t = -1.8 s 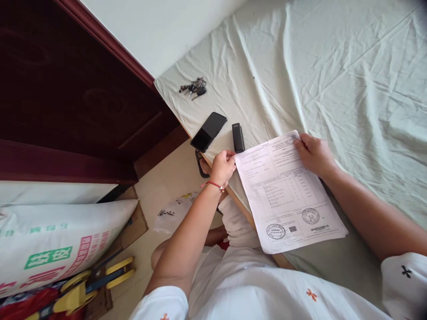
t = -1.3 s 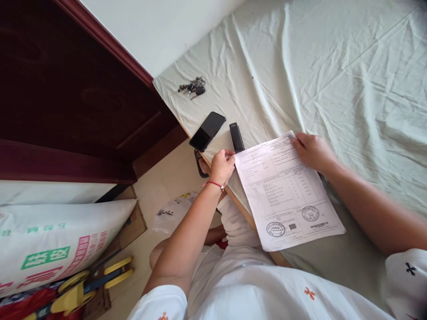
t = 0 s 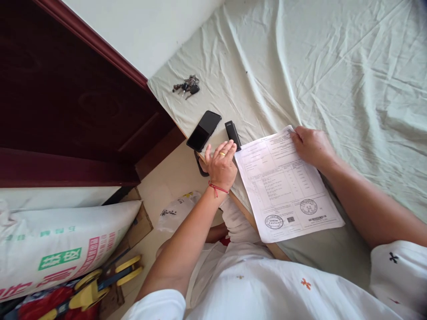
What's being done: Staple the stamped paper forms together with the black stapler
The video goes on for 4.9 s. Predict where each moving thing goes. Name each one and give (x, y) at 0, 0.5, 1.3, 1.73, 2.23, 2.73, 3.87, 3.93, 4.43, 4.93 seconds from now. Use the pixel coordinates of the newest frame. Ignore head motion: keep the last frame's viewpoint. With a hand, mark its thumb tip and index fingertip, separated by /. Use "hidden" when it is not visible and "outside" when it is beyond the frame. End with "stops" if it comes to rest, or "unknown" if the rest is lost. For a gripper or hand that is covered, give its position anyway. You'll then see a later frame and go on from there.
stack of stamped paper forms: (286, 184) (294, 213) (266, 200) (263, 207) (262, 208) (249, 204) (253, 218) (253, 219) (256, 220) (259, 222)
blank white paper sheet: hidden hidden hidden hidden (288, 188) (286, 186) (251, 228) (251, 226) (255, 219) (257, 221)
left hand: (230, 156)/(241, 146) (225, 182)/(225, 172) (240, 209)/(241, 201) (236, 211)/(235, 202) (238, 213)/(236, 200) (229, 211)/(227, 200) unknown
right hand: (290, 134)/(300, 142) (297, 155)/(311, 165) (292, 179)/(280, 174) (283, 191)/(281, 184) (285, 190)/(290, 184) (294, 164)/(290, 169) (289, 248)/(275, 253) (290, 245)/(277, 251) (299, 224)/(279, 232) (286, 204)/(273, 192)

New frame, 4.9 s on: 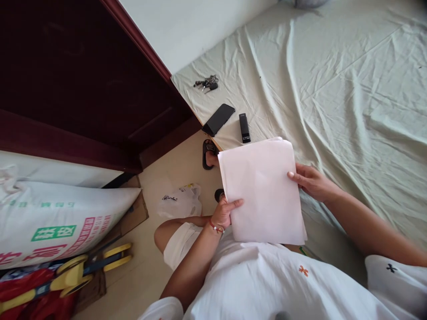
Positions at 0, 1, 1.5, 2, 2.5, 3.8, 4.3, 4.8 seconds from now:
stack of stamped paper forms: (262, 192) (300, 171) (267, 177) (264, 180) (267, 180) (267, 182) (270, 183) (263, 188)
blank white paper sheet: (260, 191) (300, 171) (267, 176) (267, 178) (275, 174) hidden hidden hidden
left hand: (245, 201)/(244, 191) (251, 168)/(245, 157) (247, 185)/(248, 181) (241, 184)/(245, 184) (241, 185)/(242, 183) (244, 185)/(244, 183) stops
right hand: (286, 174)/(275, 170) (307, 150)/(290, 148) (280, 171)/(280, 174) (286, 164)/(287, 166) (291, 159)/(296, 160) unknown

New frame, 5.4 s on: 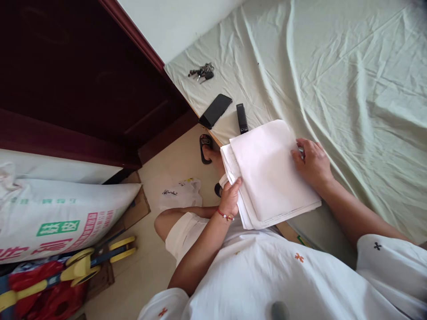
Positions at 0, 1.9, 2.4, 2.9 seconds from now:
stack of stamped paper forms: (268, 178) (265, 176) (256, 182) (267, 175)
blank white paper sheet: (273, 172) hidden (284, 156) (273, 167)

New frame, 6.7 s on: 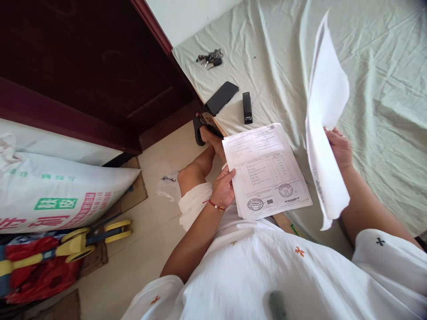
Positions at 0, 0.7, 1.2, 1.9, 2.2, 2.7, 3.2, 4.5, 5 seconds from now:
stack of stamped paper forms: (266, 172) (260, 180) (264, 179) (274, 167) (275, 165) (273, 167) (271, 167) (268, 171) (269, 171)
blank white paper sheet: hidden (294, 136) (284, 146) (279, 153) (279, 156) (277, 163) (275, 163) (355, 143) (271, 168)
left hand: (239, 169)/(239, 164) (240, 169)/(240, 170) (239, 166)/(239, 173) (241, 167)/(236, 175) (240, 166)/(237, 171) (236, 164)/(240, 166) (237, 165)/(242, 166) (237, 167)/(243, 167) (237, 167)/(243, 169)

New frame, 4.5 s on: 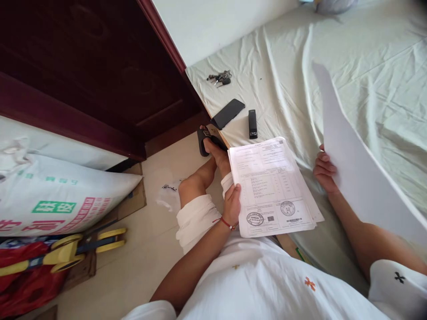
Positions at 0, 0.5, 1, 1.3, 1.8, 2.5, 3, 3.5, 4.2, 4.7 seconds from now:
stack of stamped paper forms: (272, 188) (273, 187) (274, 187) (274, 188) (272, 186) (271, 158) (298, 159) (275, 137) (258, 128) (289, 129)
blank white paper sheet: (360, 164) (275, 185) (273, 186) (272, 188) (271, 186) (271, 160) (298, 159) (275, 137) (258, 128) (289, 131)
left hand: (241, 182)/(246, 182) (240, 182)/(246, 184) (241, 182)/(249, 178) (248, 185)/(249, 181) (251, 181)/(251, 181) (252, 176)/(253, 168) unknown
right hand: (326, 149)/(313, 151) (292, 164)/(296, 168) (289, 168)/(298, 175) (297, 163)/(298, 152) (296, 164)/(298, 152) (299, 169)/(290, 165) (304, 137)/(293, 133) (296, 125)/(286, 131) (299, 164)/(282, 154) (322, 147)/(322, 138)

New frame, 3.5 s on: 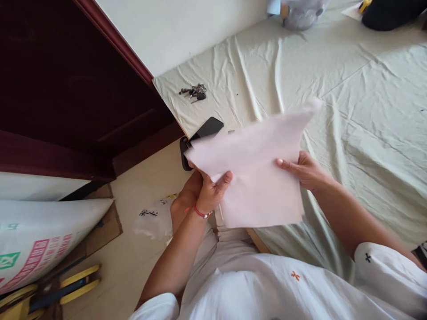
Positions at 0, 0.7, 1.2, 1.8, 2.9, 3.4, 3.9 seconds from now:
stack of stamped paper forms: (257, 172) (240, 160) (270, 165) (271, 168) (267, 178) (280, 147) (279, 160)
blank white paper sheet: (257, 172) (240, 160) (270, 166) (272, 170) (267, 178) (280, 150) (279, 162)
left hand: (231, 173)/(225, 168) (216, 174)/(221, 168) (208, 173)/(196, 156) (233, 186)/(228, 169) (235, 183)/(233, 174) (239, 164)/(240, 149) (249, 166)/(250, 157)
right hand: (276, 161)/(267, 161) (283, 203)/(265, 183) (301, 179)/(300, 168) (297, 184)/(295, 173) unknown

